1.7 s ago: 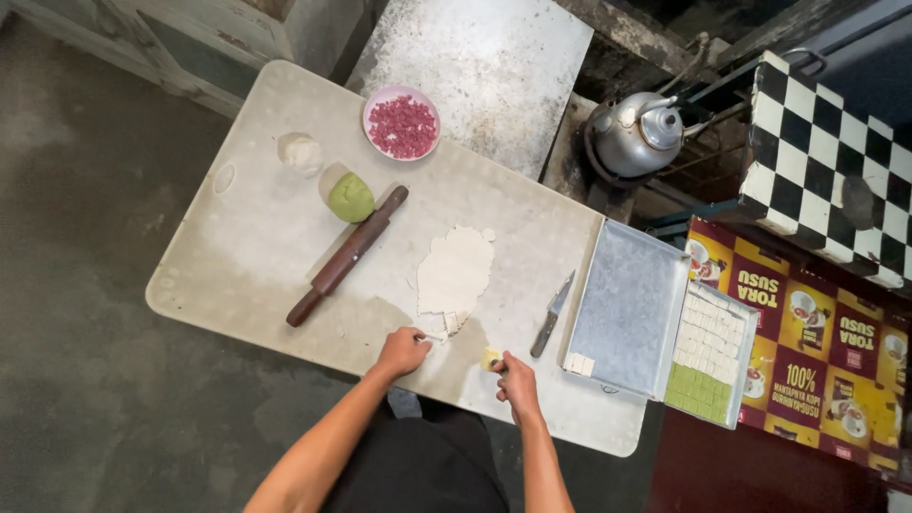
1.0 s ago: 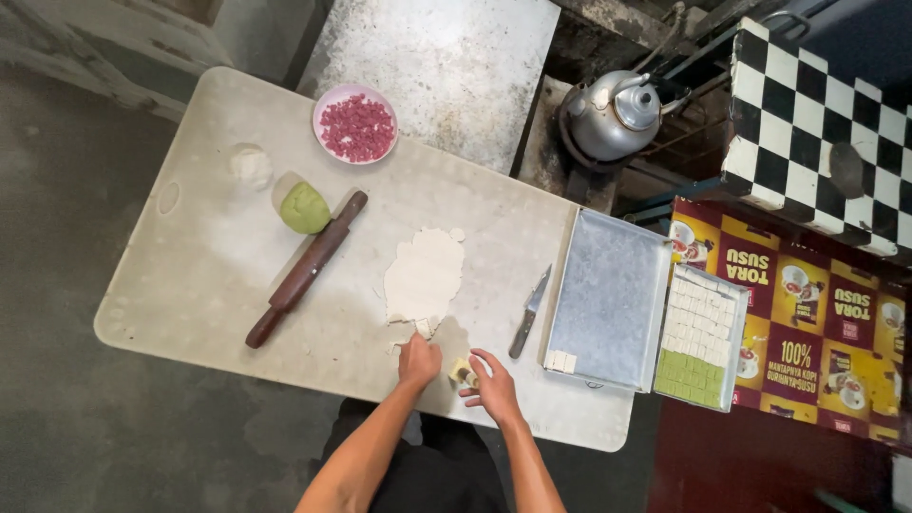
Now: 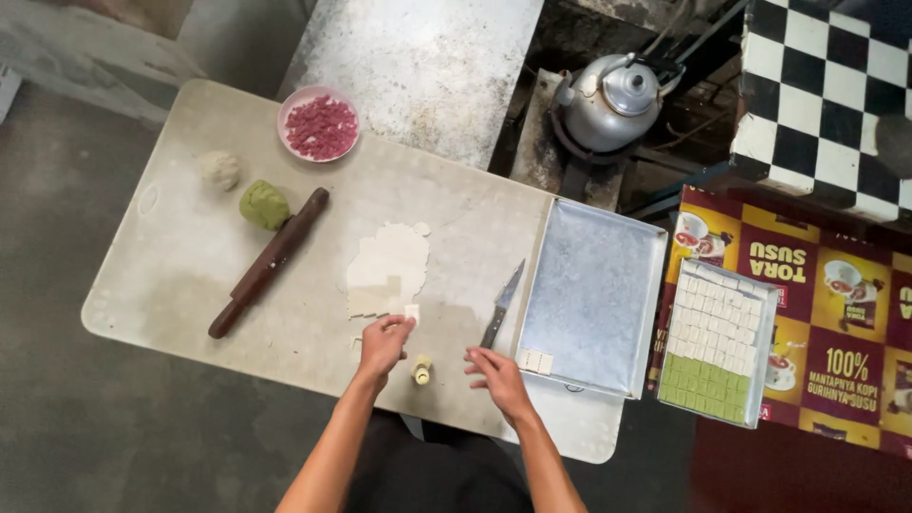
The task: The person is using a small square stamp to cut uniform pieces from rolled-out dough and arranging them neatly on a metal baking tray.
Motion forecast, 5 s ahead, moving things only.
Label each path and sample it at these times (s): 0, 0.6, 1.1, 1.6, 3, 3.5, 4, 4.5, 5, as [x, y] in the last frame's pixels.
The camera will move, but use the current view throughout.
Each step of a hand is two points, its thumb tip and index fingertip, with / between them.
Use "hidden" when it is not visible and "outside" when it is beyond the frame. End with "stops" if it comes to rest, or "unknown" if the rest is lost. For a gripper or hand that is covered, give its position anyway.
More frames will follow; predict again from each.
small yellow square stamp with dark handle: [422, 370] [422, 370] hidden hidden [435, 363] [415, 311] [416, 312] [423, 314] [431, 312]
square white dough piece: [412, 312] [552, 362] [557, 366] [554, 367] [563, 361] stops
left hand: [409, 319]/[405, 322] [493, 377]/[485, 361] [466, 371]/[462, 365] [460, 368]/[455, 361] [339, 344]/[342, 339] [304, 333]/[311, 328] [300, 327]/[306, 322] [374, 316]/[380, 308] [423, 306]/[425, 304]
right hand: [474, 355]/[467, 350] [552, 367]/[556, 364] [556, 366]/[562, 356] [551, 371]/[557, 358] [434, 367]/[438, 370] [424, 315]/[420, 310] [421, 317]/[418, 312] [442, 304]/[442, 296] [429, 306]/[428, 303]

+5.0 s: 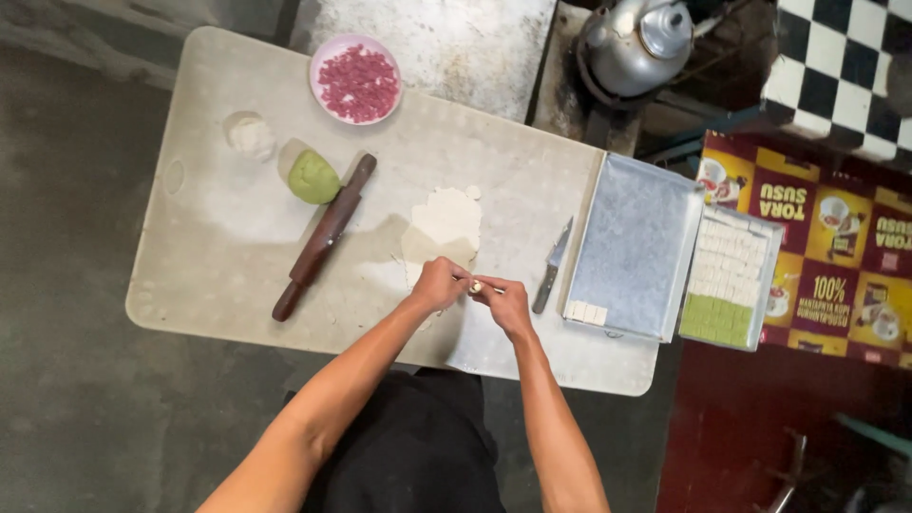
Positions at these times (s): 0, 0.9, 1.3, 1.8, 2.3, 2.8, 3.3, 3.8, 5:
small yellow square stamp with dark handle: [475, 286] [446, 282] [458, 282] [461, 287] [487, 292] [508, 322] [497, 337] [483, 331] [483, 331]
square white dough piece: hidden hidden hidden hidden [461, 290] [461, 290] [453, 286] [445, 282] [611, 324]
left hand: [470, 283]/[471, 280] [433, 280]/[427, 279] [360, 317]/[360, 316] [353, 320]/[356, 320] [354, 327]/[356, 327] [418, 317]/[417, 308] [455, 298]/[452, 287] [448, 289]/[442, 284] [569, 329]/[559, 317]
right hand: [478, 283]/[473, 278] [459, 278]/[460, 293] [460, 286]/[461, 283] [463, 287]/[462, 286] [498, 294]/[498, 289] [511, 325]/[510, 320] [493, 342]/[505, 324] [563, 344]/[573, 325] [605, 326]/[602, 320]

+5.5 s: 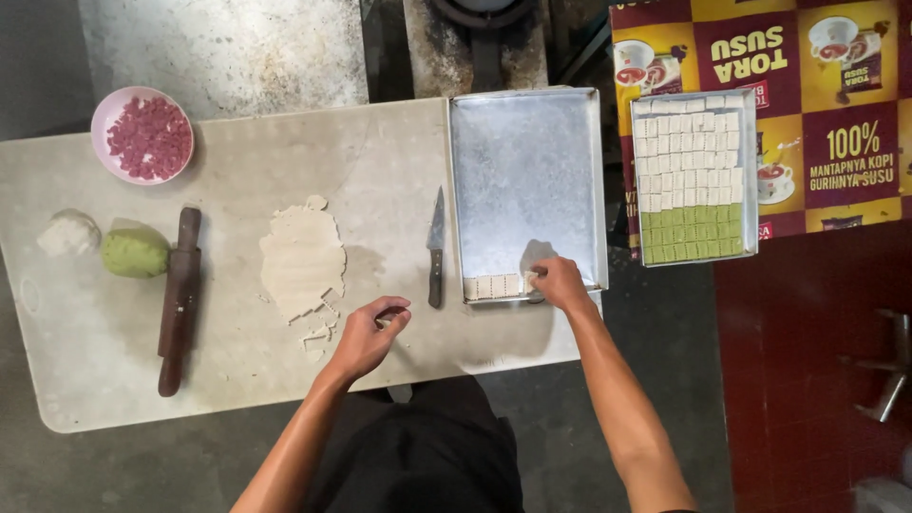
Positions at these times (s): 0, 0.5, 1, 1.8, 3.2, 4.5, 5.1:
small yellow square stamp with dark handle: [383, 321] [383, 321] [383, 321] [383, 321] [315, 299] [311, 296] [322, 291]
left hand: [406, 315]/[406, 305] [401, 315]/[401, 306] [397, 319]/[397, 310] [367, 329]/[369, 318] [243, 337]/[251, 331] [295, 302]/[301, 292] [303, 297]/[307, 289]
right hand: [532, 279]/[533, 265] [526, 286]/[525, 273] [526, 278]/[533, 267] [542, 260]/[539, 249] [312, 308]/[311, 299] [309, 299]/[308, 291] [315, 291]/[317, 286]

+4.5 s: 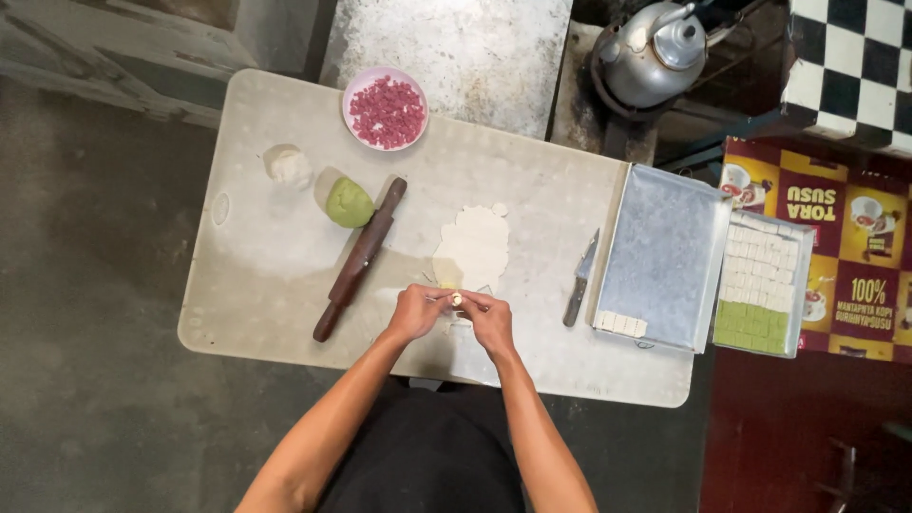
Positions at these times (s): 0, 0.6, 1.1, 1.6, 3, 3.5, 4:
small yellow square stamp with dark handle: [455, 298] [457, 297] [453, 294] [453, 297] [491, 348] [535, 360] [525, 358]
left hand: [455, 298]/[454, 291] [451, 297]/[450, 291] [452, 296]/[449, 295] [413, 337]/[413, 333] [458, 336]/[459, 320] [446, 316]/[459, 318] [471, 322]/[474, 316]
right hand: [462, 299]/[457, 292] [461, 294]/[457, 291] [474, 265]/[450, 294] [475, 265]/[455, 291] [567, 331]/[546, 358] [578, 338]/[556, 360] [547, 328]/[527, 336]

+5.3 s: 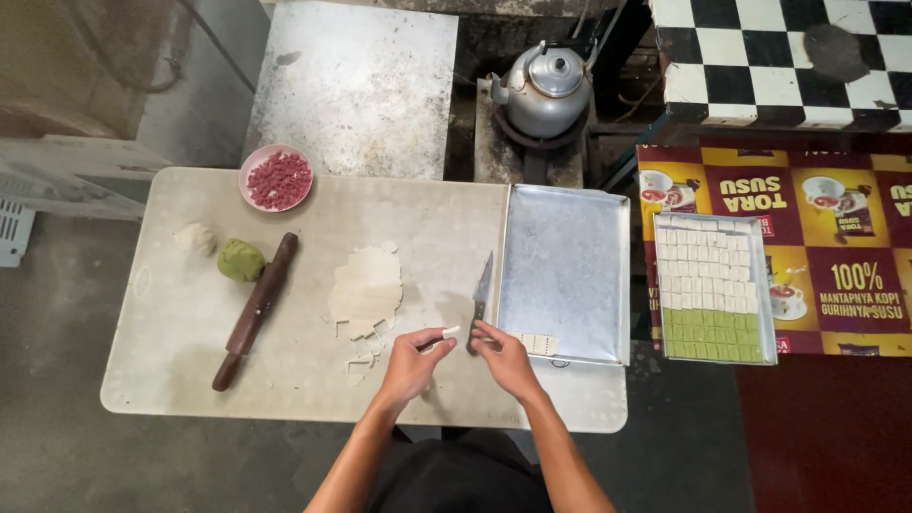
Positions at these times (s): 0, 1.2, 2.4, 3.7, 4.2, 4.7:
small yellow square stamp with dark handle: hidden hidden [413, 368] [370, 318] stops
square white dough piece: [450, 331] [558, 339] [547, 331] stops
left hand: [451, 341]/[452, 333] [454, 361]/[451, 352] [355, 356]/[357, 349] [268, 355]/[276, 352] [274, 348]/[283, 345] [278, 351]/[285, 348]
right hand: [475, 345]/[480, 322] [557, 338]/[558, 330] [410, 388]/[425, 363] [371, 319]/[376, 315] stops

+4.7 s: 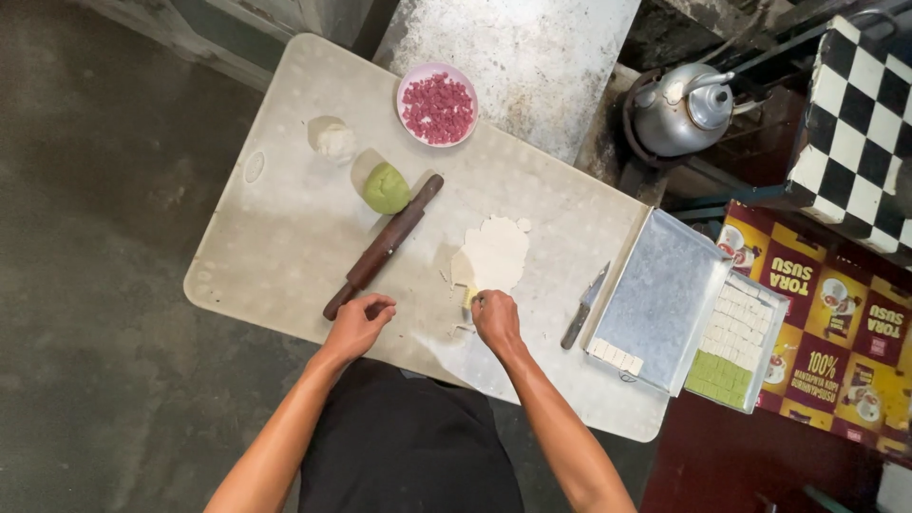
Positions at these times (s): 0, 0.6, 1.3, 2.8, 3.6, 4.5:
small yellow square stamp with dark handle: [472, 298] [468, 296] [488, 301] [465, 294] [467, 310] [514, 357]
left hand: [393, 310]/[392, 305] [398, 310]/[397, 304] [484, 302]/[482, 295] [474, 299]/[452, 287] [390, 340]/[385, 341] [459, 326]/[440, 289]
right hand: [476, 302]/[477, 300] [464, 291]/[480, 280] [495, 304]/[489, 297] [495, 275]/[471, 296] [458, 331]/[462, 348] [512, 356]/[509, 349]

